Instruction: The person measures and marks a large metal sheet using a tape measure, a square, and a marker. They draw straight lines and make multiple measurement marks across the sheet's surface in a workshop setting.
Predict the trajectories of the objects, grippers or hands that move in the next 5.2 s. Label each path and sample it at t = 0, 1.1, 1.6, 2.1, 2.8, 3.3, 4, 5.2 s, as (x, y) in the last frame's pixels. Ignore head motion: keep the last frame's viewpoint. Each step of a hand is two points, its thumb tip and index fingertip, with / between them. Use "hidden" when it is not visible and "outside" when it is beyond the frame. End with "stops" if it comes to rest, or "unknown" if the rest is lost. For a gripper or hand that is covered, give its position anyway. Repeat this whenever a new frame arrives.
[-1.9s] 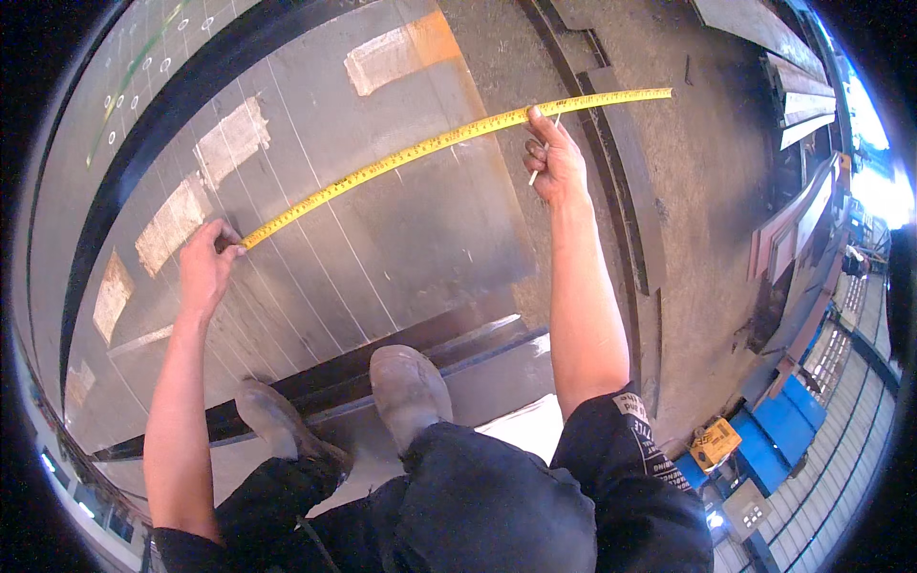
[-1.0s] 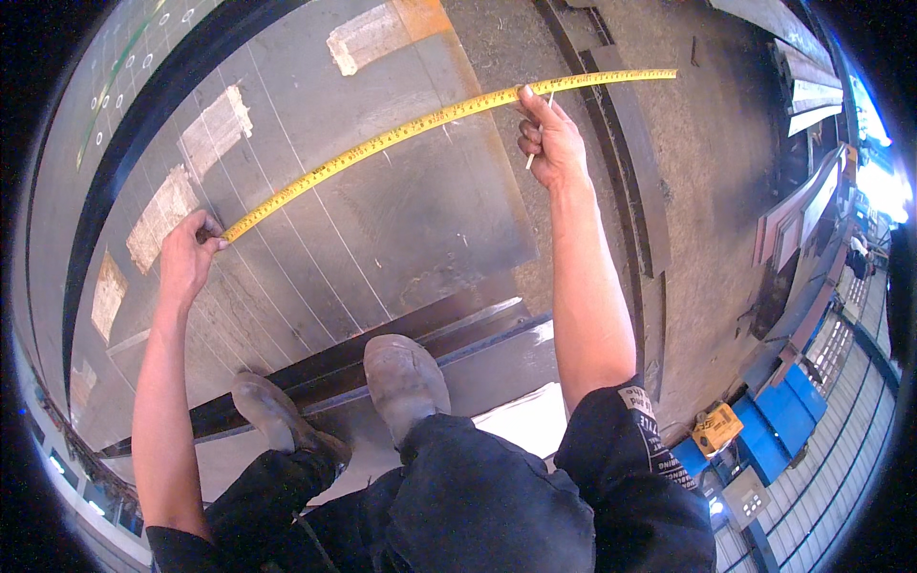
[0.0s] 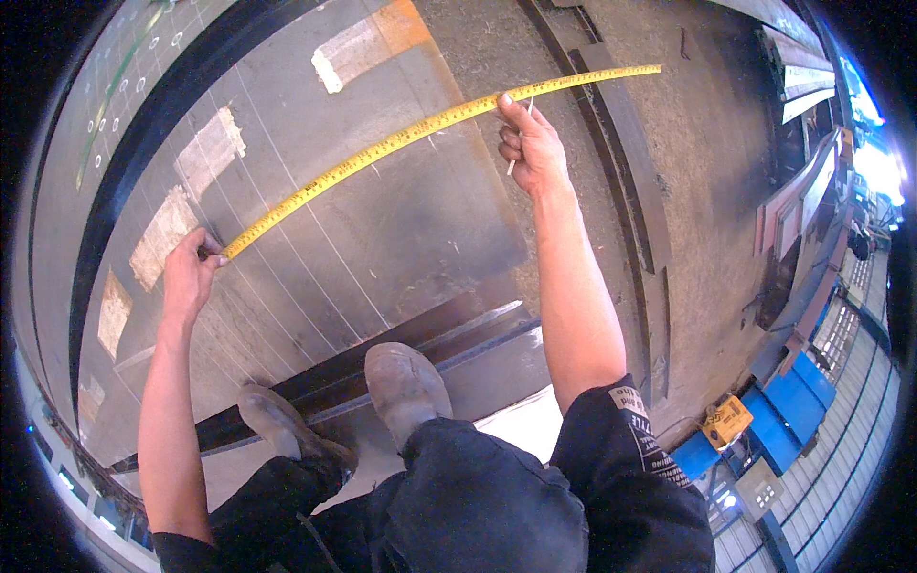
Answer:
yellow measuring tape strip: (430, 126) (503, 98) (526, 98) (467, 109) hidden (89, 403) (68, 291) (68, 291)
white chalk marker stick: (520, 139) (515, 112) (513, 112) (515, 123) (523, 177) (495, 241) (498, 280) (288, 388)
left hand: (219, 261)/(208, 251) (211, 264)/(202, 257) (209, 266)/(200, 258) (211, 261)/(201, 253) (104, 361)/(106, 361) (155, 359)/(158, 353) (155, 316)/(148, 340) (101, 314)/(95, 284)
right hand: (504, 100)/(504, 103) (488, 108)/(486, 114) (484, 105)/(481, 110) (489, 116)/(483, 120) (502, 180)/(518, 159) (478, 254)/(481, 237) (484, 295)/(495, 275) (264, 418)/(268, 367)

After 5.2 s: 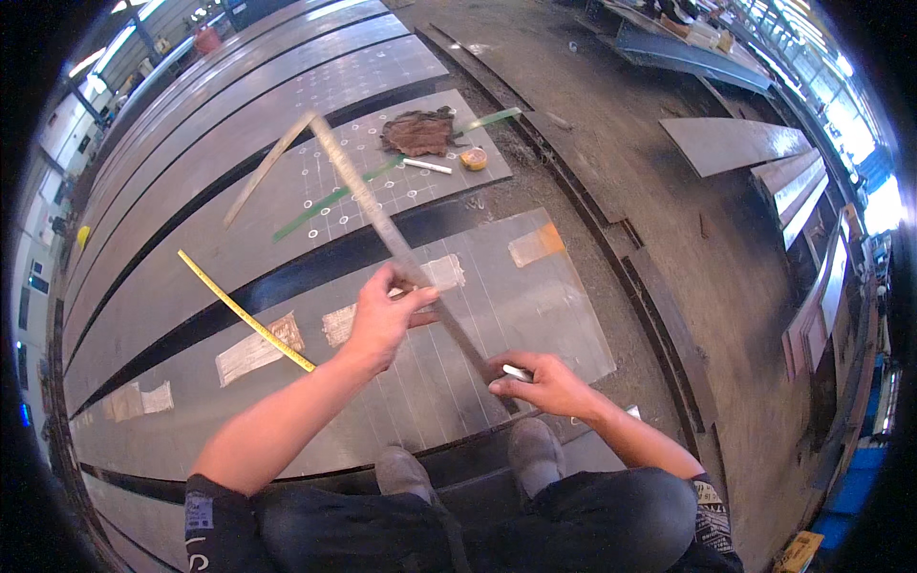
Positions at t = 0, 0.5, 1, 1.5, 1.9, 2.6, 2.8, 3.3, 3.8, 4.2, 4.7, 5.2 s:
L-shaped steel square: (384, 226) (467, 257) (494, 304) (494, 299) (497, 304) (516, 303) (517, 300) (517, 301) (518, 302) (520, 296) (513, 308) (512, 305)
white chalk marker stick: (516, 372) (588, 398) (567, 430) (566, 426) (561, 422) (577, 414) (581, 413) (580, 412) (583, 409) (577, 397) (572, 366) (516, 236)
left hand: (432, 290)/(421, 279) (368, 197)/(342, 190) (419, 243)/(415, 238) (426, 243)/(421, 239) (426, 240)/(422, 240) (440, 230)/(433, 229) (443, 229)/(435, 229) (440, 229)/(432, 229) (440, 231)/(432, 230) (443, 235)/(437, 232) stops
right hand: (498, 384)/(496, 371) (563, 410)/(556, 402) (550, 437)/(549, 437) (549, 429)/(550, 430) (549, 424)/(549, 425) (564, 413)/(563, 415) (567, 412)/(566, 414) (566, 413)/(565, 415) (576, 410)/(580, 408) (575, 400)/(578, 398) (578, 372)/(575, 362) (523, 247)/(530, 243)

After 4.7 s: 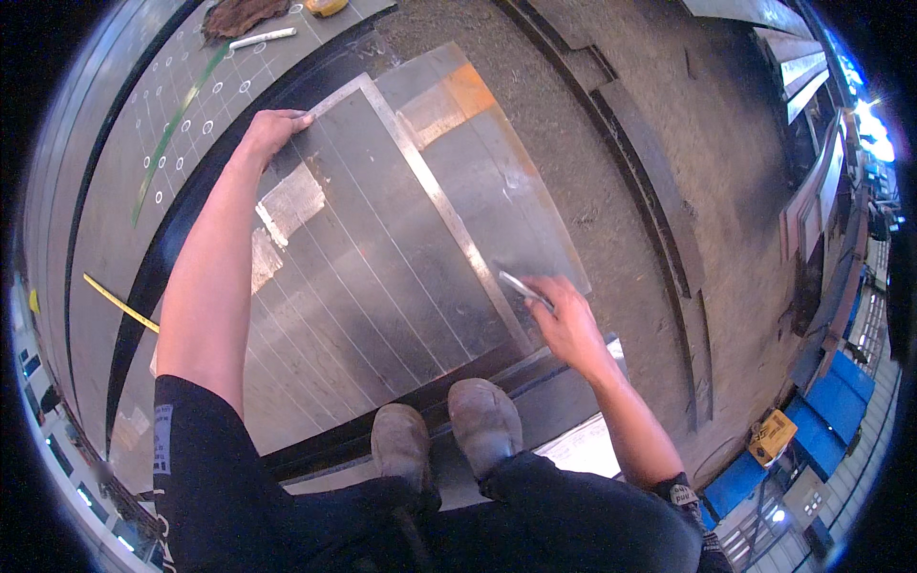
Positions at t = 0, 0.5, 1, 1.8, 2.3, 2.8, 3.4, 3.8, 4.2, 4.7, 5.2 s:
L-shaped steel square: (433, 192) (432, 187) (433, 189) (426, 192) (420, 189) (456, 175) (461, 167) (462, 166) (465, 165) (464, 167) (454, 171)
white chalk marker stick: (526, 291) (409, 93) (385, 93) (518, 320) (552, 310) (538, 290) (542, 285) (542, 285) (547, 288) (547, 289) (517, 158)
left hand: (310, 120)/(306, 115) (311, 123)/(307, 118) (310, 123)/(306, 117) (303, 121)/(300, 115) (310, 114)/(304, 112) (320, 93)/(314, 92) (325, 87)/(321, 86) (326, 87)/(323, 90) (329, 87)/(325, 88) (324, 95)/(316, 94) (329, 99)/(319, 97)
right hand: (534, 302)/(530, 282) (422, 109)/(436, 98) (395, 106)/(405, 99) (536, 346)/(537, 335) (555, 328)/(572, 317) (535, 314)/(555, 299) (542, 309)/(559, 295) (541, 308)/(559, 293) (541, 306)/(561, 293) (541, 307)/(560, 295) (537, 178)/(539, 170)

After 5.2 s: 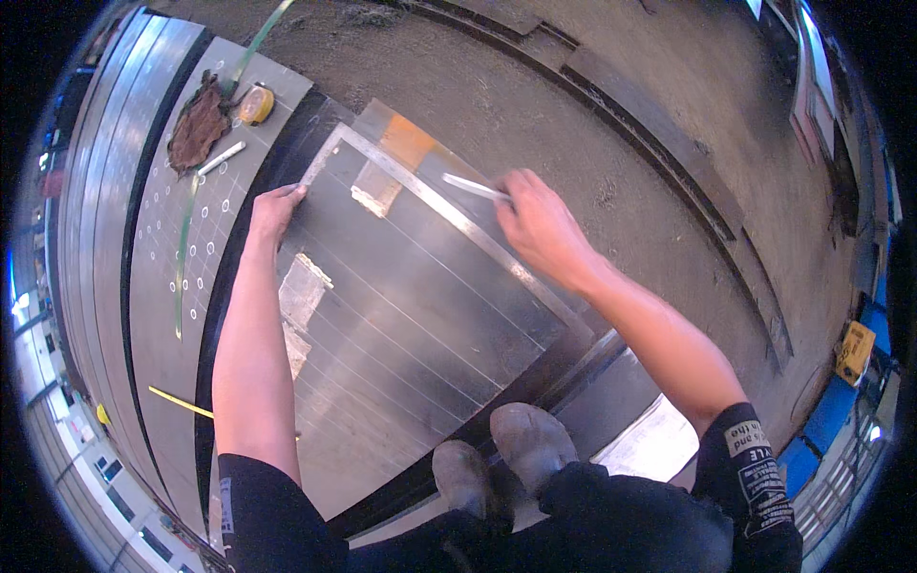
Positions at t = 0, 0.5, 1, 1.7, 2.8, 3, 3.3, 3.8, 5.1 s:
L-shaped steel square: (444, 209) (449, 210) (439, 198) (453, 210) (280, 452) (303, 471) (311, 476) (290, 382) hidden
white chalk marker stick: (477, 188) (366, 129) (428, 181) hidden (514, 374) (501, 370) (527, 372) (621, 388) (672, 415)
left hand: (304, 189)/(297, 187) (309, 188)/(303, 184) (308, 187)/(300, 184) (306, 183)/(302, 182) (266, 549)/(278, 546) (311, 557)/(323, 552) (321, 555)/(331, 553) (298, 473)/(306, 465) (299, 307)/(280, 290)
right hand: (502, 200)/(505, 190) (384, 136)/(390, 127) (452, 194)/(453, 188) (629, 358)/(627, 343) (537, 394)/(491, 361) (524, 389)/(488, 364) (545, 389)/(526, 373) (628, 410)/(619, 395) (664, 420)/(676, 412)

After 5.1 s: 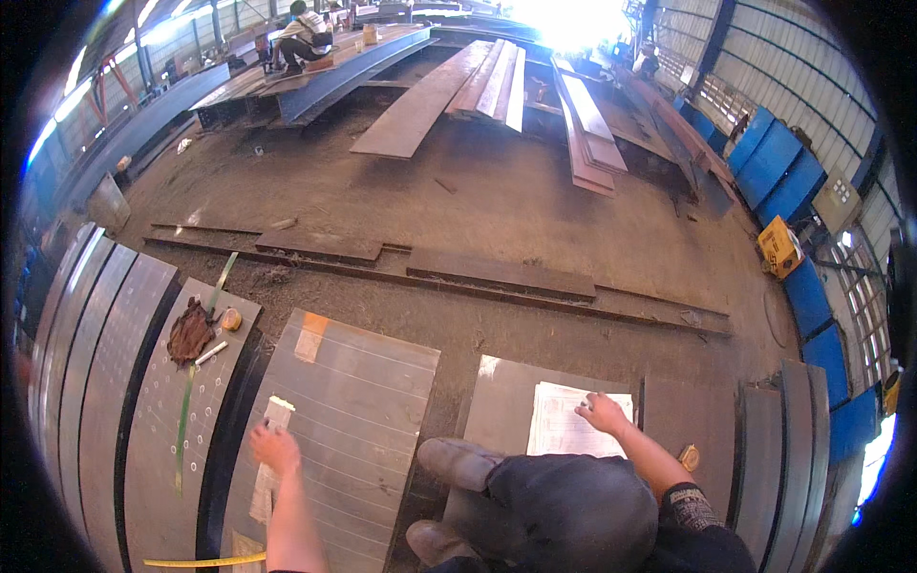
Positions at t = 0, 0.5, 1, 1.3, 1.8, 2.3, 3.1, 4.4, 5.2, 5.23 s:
white chalk marker stick: (585, 405) (637, 434) (678, 487) (644, 504) (632, 510) (632, 499) (619, 504) (644, 497) stops
left hand: (276, 432)/(262, 422) (417, 340)/(412, 318) (282, 383)/(267, 375) (278, 381)/(264, 373) (320, 378)/(311, 363) (308, 392)/(297, 381) (311, 395)/(301, 383) (304, 387)/(296, 374) (289, 379)/(282, 366) (295, 381)/(288, 368)
right hand: (578, 412)/(589, 403) (634, 432)/(635, 436) (678, 489)/(679, 493) (640, 509)/(653, 497) (617, 527)/(644, 497) (618, 504)/(649, 496) (606, 513)/(641, 500) (632, 502)/(643, 512) (622, 497)/(653, 496) (621, 500)/(653, 499)

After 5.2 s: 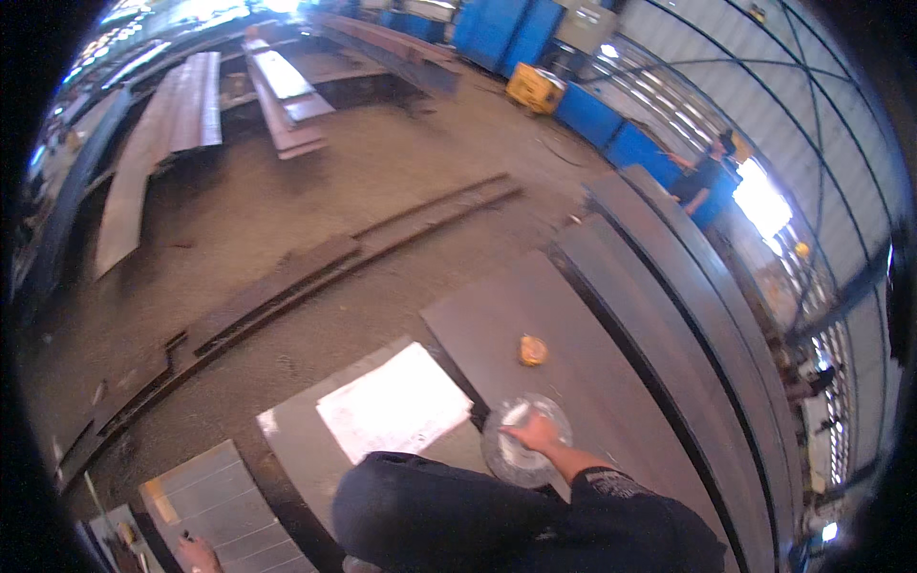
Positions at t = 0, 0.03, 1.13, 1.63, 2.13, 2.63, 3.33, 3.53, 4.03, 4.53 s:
right hand: (500, 432)/(536, 404) (502, 434)/(538, 405) (492, 451)/(521, 413) (504, 426)/(539, 406) (497, 447)/(525, 418) (504, 431)/(534, 411) (503, 430)/(532, 416) (505, 435)/(532, 415) stops

